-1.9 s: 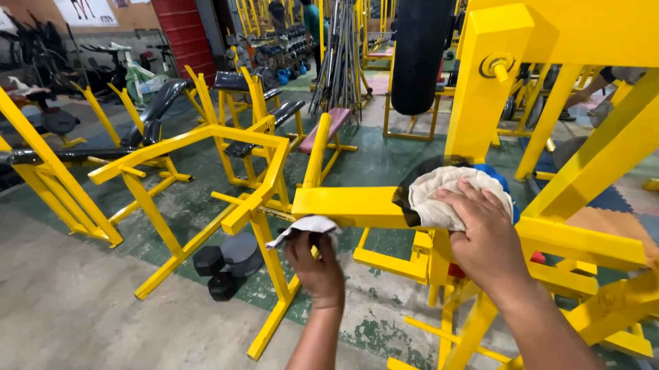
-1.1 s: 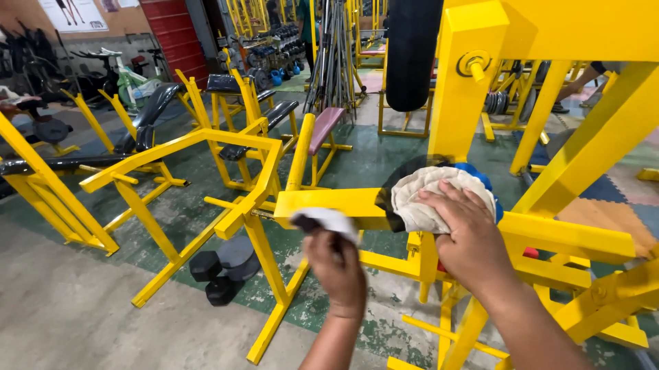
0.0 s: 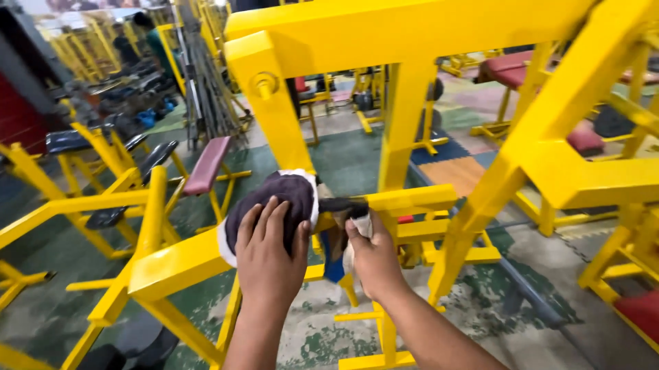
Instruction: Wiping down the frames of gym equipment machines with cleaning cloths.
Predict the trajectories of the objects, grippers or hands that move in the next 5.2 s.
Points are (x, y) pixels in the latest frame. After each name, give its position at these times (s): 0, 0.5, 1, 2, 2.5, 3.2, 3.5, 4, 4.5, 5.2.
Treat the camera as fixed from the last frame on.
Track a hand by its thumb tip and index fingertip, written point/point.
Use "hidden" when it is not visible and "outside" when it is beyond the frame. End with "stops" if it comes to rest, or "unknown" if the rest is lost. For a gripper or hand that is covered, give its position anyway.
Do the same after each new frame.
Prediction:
dark purple round cloth with white edging: (270, 216) (337, 204) (460, 199) (435, 187) (418, 159) (538, 77) (471, 142) (551, 72) (483, 144) (541, 171)
beige and brown round cloth with blue and black edging: (345, 231) (453, 204) (527, 162) (532, 171) (531, 169) (562, 180) (558, 174) (566, 183) (553, 169) outside
left hand: (301, 224)/(284, 206) (354, 231)/(357, 204) (445, 218)/(441, 195) (417, 206)/(416, 193) (398, 164)/(405, 154) (533, 97)/(521, 75) (469, 151)/(473, 149) (564, 85)/(527, 58) (495, 154)/(478, 160) (558, 194)/(560, 171)
right hand: (349, 227)/(346, 210) (461, 208)/(467, 202) (547, 190)/(541, 161) (524, 197)/(524, 163) (501, 191)/(510, 164) (506, 190)/(529, 159) (513, 187)/(535, 152) (508, 191)/(527, 159) (526, 190)/(523, 159) (657, 186)/(637, 160)

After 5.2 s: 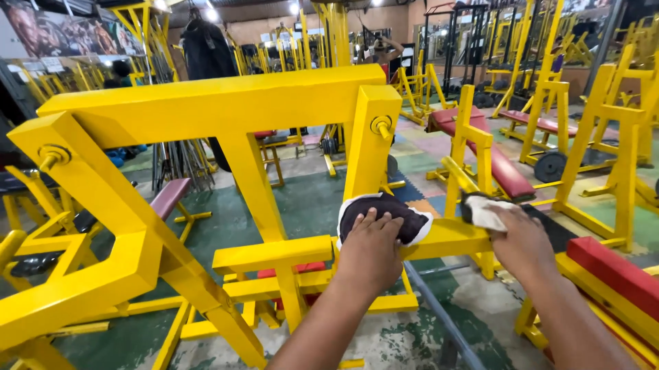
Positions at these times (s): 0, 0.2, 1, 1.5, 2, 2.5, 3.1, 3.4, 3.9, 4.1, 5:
dark purple round cloth with white edging: (383, 221) (387, 219) (390, 209) (386, 208) (376, 211) (389, 206) (412, 217) (444, 232) (428, 229) (436, 222) (453, 204)
beige and brown round cloth with blue and black edging: (496, 214) (468, 213) (463, 209) (459, 207) (496, 209) (492, 210) (482, 208) (477, 218) (472, 218) (482, 213) (483, 195)
left hand: (396, 242)/(400, 220) (406, 243)/(404, 219) (411, 226)/(404, 210) (404, 226)/(397, 212) (392, 231)/(383, 213) (409, 215)/(392, 202) (443, 218)/(413, 207) (482, 233)/(452, 221) (463, 239)/(437, 224) (467, 234)/(437, 219) (483, 216)/(452, 200)
right hand: (492, 231)/(477, 208) (461, 235)/(450, 215) (454, 229)/(438, 203) (459, 230)/(454, 202) (493, 213)/(499, 207) (497, 220)/(494, 207) (498, 228)/(489, 212) (488, 237)/(484, 223) (482, 237)/(472, 216) (501, 236)/(480, 213) (497, 210)/(482, 194)

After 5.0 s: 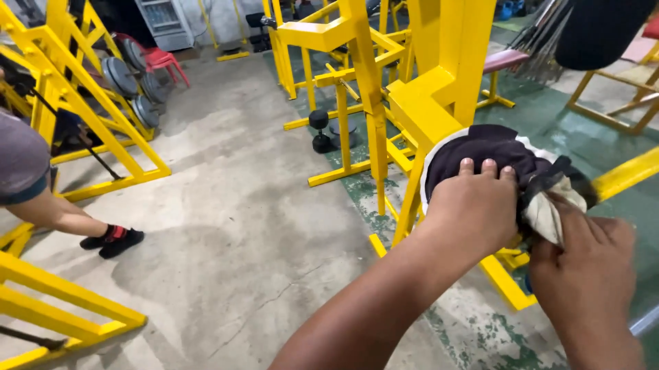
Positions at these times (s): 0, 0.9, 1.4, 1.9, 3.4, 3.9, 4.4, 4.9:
dark purple round cloth with white edging: (484, 166) (487, 171) (498, 164) (495, 154) (451, 141) (494, 199) (513, 238) (563, 200)
beige and brown round cloth with blue and black edging: (556, 206) (630, 249) (624, 165) (627, 127) (610, 135) (618, 129) (621, 126) (629, 127)
left hand: (507, 217)/(501, 168) (513, 200)/(495, 185) (529, 183)/(502, 166) (518, 182)/(491, 166) (461, 147)/(454, 161) (495, 183)/(499, 204) (504, 210)/(521, 235) (603, 222)/(537, 175)
right hand: (554, 245)/(551, 200) outside (634, 166)/outside (621, 136)/outside (603, 139)/outside (611, 136)/outside (613, 136)/outside (616, 141)/outside

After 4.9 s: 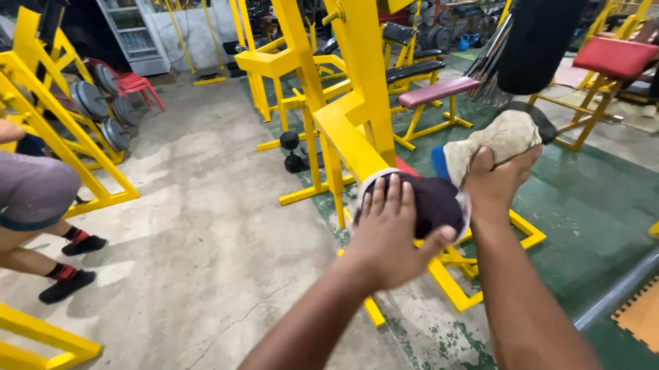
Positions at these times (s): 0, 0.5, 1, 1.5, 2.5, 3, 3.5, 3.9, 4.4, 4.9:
dark purple round cloth with white edging: (417, 206) (380, 169) (393, 172) (386, 162) (344, 121) (340, 115) (356, 163) (358, 210) (385, 305) (395, 316)
beige and brown round cloth with blue and black edging: (496, 142) (455, 163) (497, 130) (410, 195) (380, 177) (374, 179) (407, 174) (511, 268) (501, 312) (513, 330)
left hand: (442, 223)/(401, 185) (407, 173)/(368, 149) (406, 172)/(366, 147) (386, 188)/(370, 146) (354, 112)/(327, 108) (352, 114)/(335, 98) (370, 169)/(359, 143) (332, 226)/(359, 219) (371, 257)/(374, 252) (395, 305)/(389, 300)
right hand: (487, 154)/(538, 147) (444, 172)/(479, 146) (494, 141)/(526, 124) (421, 208)/(426, 182) (365, 197)/(383, 160) (366, 201)/(377, 167) (440, 177)/(432, 165) (561, 251)/(536, 246) (532, 278)/(508, 273) (543, 317)/(519, 311)

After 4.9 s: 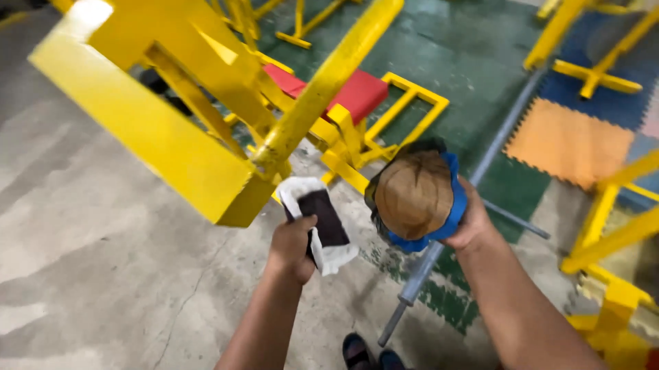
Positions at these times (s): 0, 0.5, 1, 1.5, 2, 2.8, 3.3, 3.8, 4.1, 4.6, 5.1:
dark purple round cloth with white edging: (319, 223) (344, 198) (329, 169) (318, 137) (303, 154) (336, 62) (285, 111) (273, 114) (298, 77) (265, 117) (300, 70)
beige and brown round cloth with blue and black edging: (416, 195) (425, 191) (389, 138) (352, 122) (316, 123) (323, 112) stops
left hand: (314, 214)/(310, 211) (335, 183)/(340, 186) (311, 144)/(320, 146) (307, 135)/(314, 133) (294, 150)/(297, 145) (257, 122)/(247, 110) (214, 106)/(178, 101) (215, 111)/(174, 108) (210, 111)/(172, 107) (198, 120)/(169, 108) (196, 118)/(165, 107)
right hand: (441, 173)/(422, 175) (450, 182)/(431, 186) (396, 131)/(386, 143) (351, 124)/(344, 119) (324, 149)/(308, 138) (357, 82)/(346, 70) (293, 149)/(263, 123) (263, 138)/(240, 123) (282, 99)/(269, 78) (248, 143)/(233, 119) (287, 88)/(274, 71)

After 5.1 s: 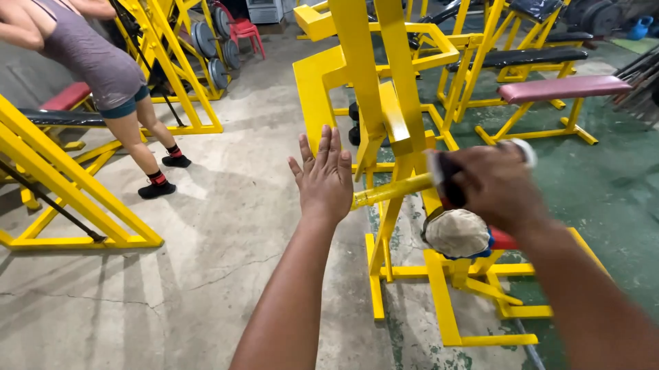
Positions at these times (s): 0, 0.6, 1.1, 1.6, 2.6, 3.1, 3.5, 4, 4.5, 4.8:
dark purple round cloth with white edging: (479, 170) (416, 183) (437, 173) (447, 177) (409, 179) (473, 163) (474, 161) (476, 162) (391, 183) (381, 167)
left hand: (347, 153)/(334, 131) (348, 152)/(333, 130) (345, 155)/(332, 130) (346, 149)/(335, 129) (342, 140)/(337, 128) (333, 145)/(330, 125) (331, 141)/(327, 121) (328, 140)/(313, 123) (328, 150)/(324, 126) (317, 150)/(319, 120)
right hand: (451, 177)/(449, 155) (358, 190)/(367, 193) (407, 190)/(402, 166) (408, 176)/(410, 169) (367, 182)/(371, 180) (436, 158)/(444, 153) (435, 156)/(439, 151) (433, 162)/(441, 151) (364, 186)/(363, 168) (348, 155)/(362, 136)

